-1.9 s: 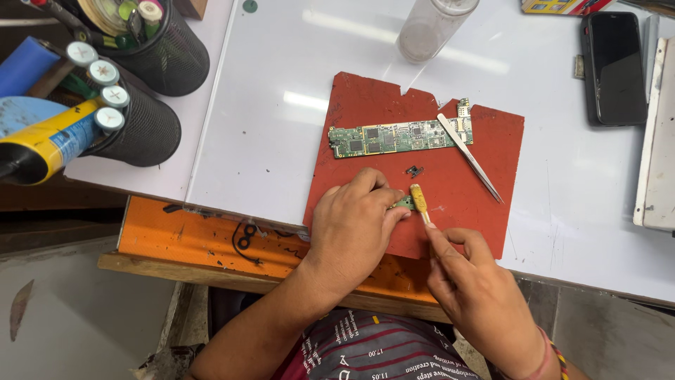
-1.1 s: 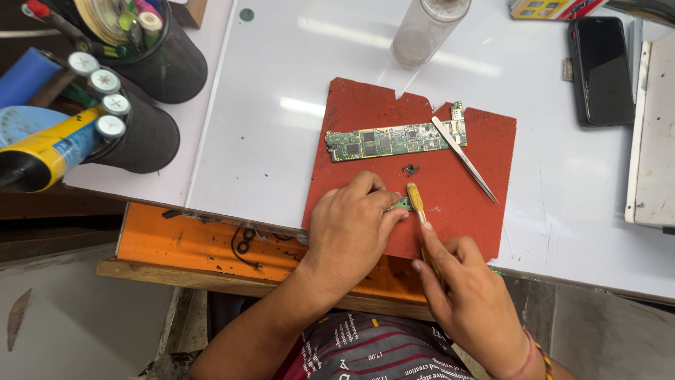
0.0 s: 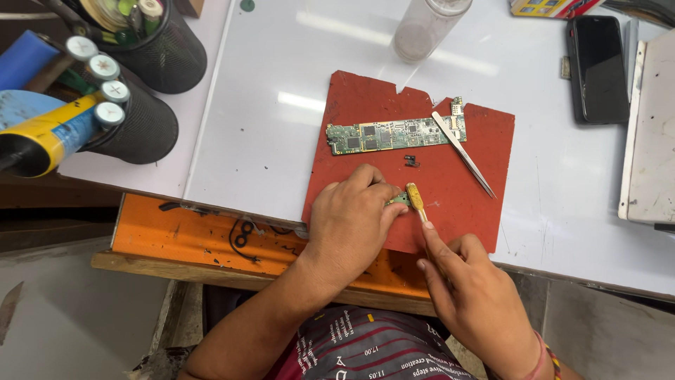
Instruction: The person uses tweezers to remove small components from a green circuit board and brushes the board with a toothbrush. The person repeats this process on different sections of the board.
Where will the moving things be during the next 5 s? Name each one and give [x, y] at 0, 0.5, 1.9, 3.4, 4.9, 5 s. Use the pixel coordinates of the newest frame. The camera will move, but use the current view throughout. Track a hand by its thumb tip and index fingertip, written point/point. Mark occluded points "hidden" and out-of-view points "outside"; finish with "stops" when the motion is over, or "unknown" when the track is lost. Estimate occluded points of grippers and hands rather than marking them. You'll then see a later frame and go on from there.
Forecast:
yellow and white toothbrush: [428, 230] [420, 216] [461, 201] [423, 225] [496, 153] [494, 154]
right hand: [419, 261]/[420, 218] [413, 253]/[413, 213] [452, 243]/[461, 201] [421, 257]/[416, 217] [483, 181]/[497, 161] [480, 176]/[494, 158]

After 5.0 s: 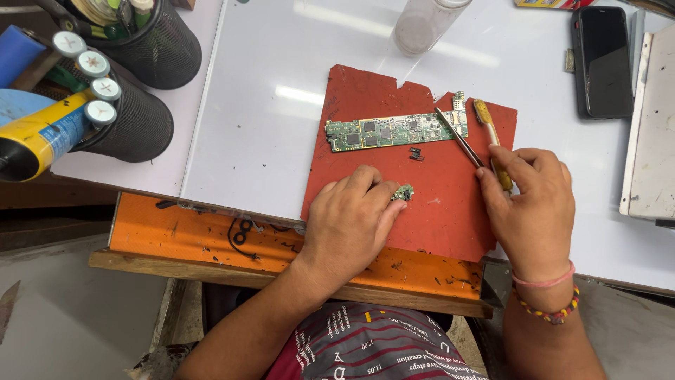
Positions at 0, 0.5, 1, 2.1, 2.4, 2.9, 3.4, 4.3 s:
yellow and white toothbrush: [496, 149] [508, 145] [532, 148] stops
metal tweezers: [464, 145] [478, 145] [468, 222] [464, 243] [465, 242] stops
left hand: [405, 207]/[394, 191] [403, 209]/[397, 189] [401, 231]/[392, 208] [403, 233]/[396, 207] stops
right hand: [481, 171]/[495, 153] [493, 162]/[496, 160] [448, 218]/[462, 214] [421, 220]/[437, 230] [422, 220]/[438, 230] stops

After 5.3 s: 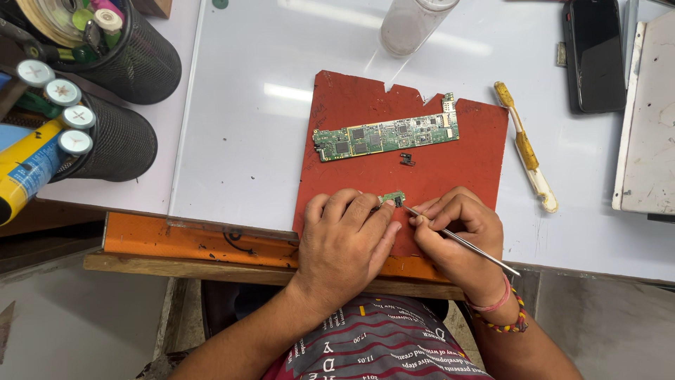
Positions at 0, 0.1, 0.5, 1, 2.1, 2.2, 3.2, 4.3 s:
metal tweezers: [463, 242] [463, 242] [457, 245] [457, 241] [453, 249] [457, 246] [467, 193] [446, 197]
left hand: [396, 228]/[390, 203] [396, 228]/[390, 203] [396, 228]/[390, 203] [396, 226]/[389, 205] [396, 225]/[390, 205] [396, 225]/[389, 204] [385, 211]/[378, 190] [387, 208]/[384, 193]
right hand: [419, 220]/[435, 229] [419, 220]/[436, 229] [414, 222]/[432, 233] [414, 222]/[432, 232] [413, 222]/[431, 232] [412, 223]/[431, 234] [448, 202]/[454, 203] [560, 29]/outside

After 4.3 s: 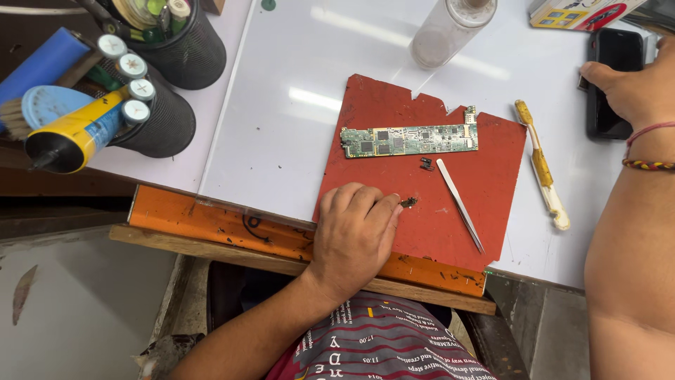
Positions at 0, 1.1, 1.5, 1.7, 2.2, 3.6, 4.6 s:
yellow and white toothbrush: [540, 164] [540, 164] [540, 164] [540, 164] [540, 164] [428, 250] [413, 246]
left hand: [400, 213]/[398, 198] [400, 215]/[398, 199] [400, 216]/[398, 199] [399, 216]/[399, 199] [399, 216]/[397, 191] [387, 221]/[385, 203] [387, 216]/[383, 192]
right hand: [579, 61]/[653, 36] [578, 68]/[644, 35] [573, 78]/[642, 32] [573, 79]/[639, 31] [595, 77]/[639, 52] [434, 291]/[434, 245] [414, 289]/[404, 238]

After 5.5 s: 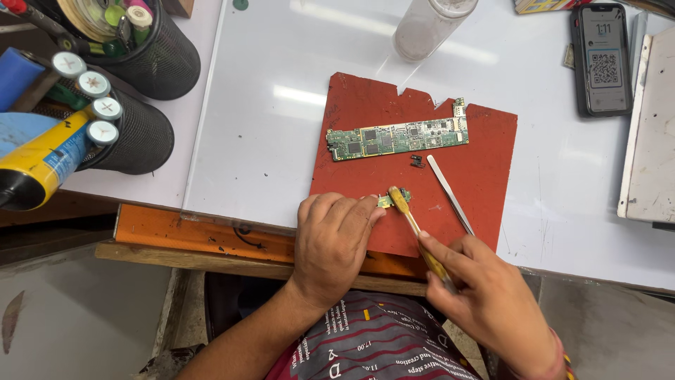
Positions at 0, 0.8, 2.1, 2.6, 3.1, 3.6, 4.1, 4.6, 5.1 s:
yellow and white toothbrush: [421, 237] [416, 223] [426, 237] [411, 220] [419, 219] [419, 221] [493, 166] [492, 176] [492, 176]
metal tweezers: [452, 198] [452, 198] [452, 198] [452, 198] [452, 198] [452, 198] [452, 198] [452, 202] [462, 232]
left hand: [382, 215]/[376, 199] [382, 215]/[376, 200] [382, 214]/[375, 198] [381, 214]/[374, 198] [381, 216]/[372, 197] [381, 218]/[371, 195] [369, 206]/[368, 189] [379, 215]/[377, 201] [383, 215]/[381, 196]
right hand: [426, 277]/[417, 231] [428, 271]/[417, 223] [433, 275]/[418, 227] [422, 264]/[411, 217] [431, 266]/[424, 221] [428, 261]/[425, 215] [488, 201]/[503, 169] [462, 219]/[465, 193] [431, 216]/[451, 220]

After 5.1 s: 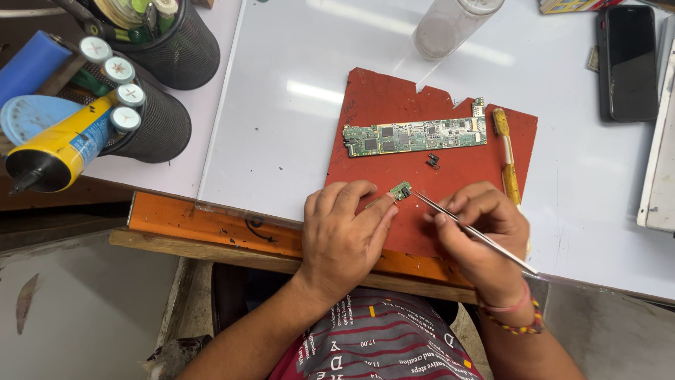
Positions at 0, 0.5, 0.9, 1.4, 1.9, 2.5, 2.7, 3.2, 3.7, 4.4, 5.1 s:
metal tweezers: [476, 233] [455, 233] [458, 233] [459, 232] [459, 232] [460, 240] [459, 240] [459, 246] [456, 240] [455, 240] [447, 237]
right hand: [442, 217]/[463, 222] [419, 215]/[436, 223] [419, 212]/[438, 223] [420, 213]/[438, 223] [419, 212]/[437, 223] [422, 219]/[441, 230] [421, 219]/[441, 230] [418, 220]/[437, 231] [419, 218]/[439, 230] [418, 217]/[436, 228] [412, 217]/[428, 227]

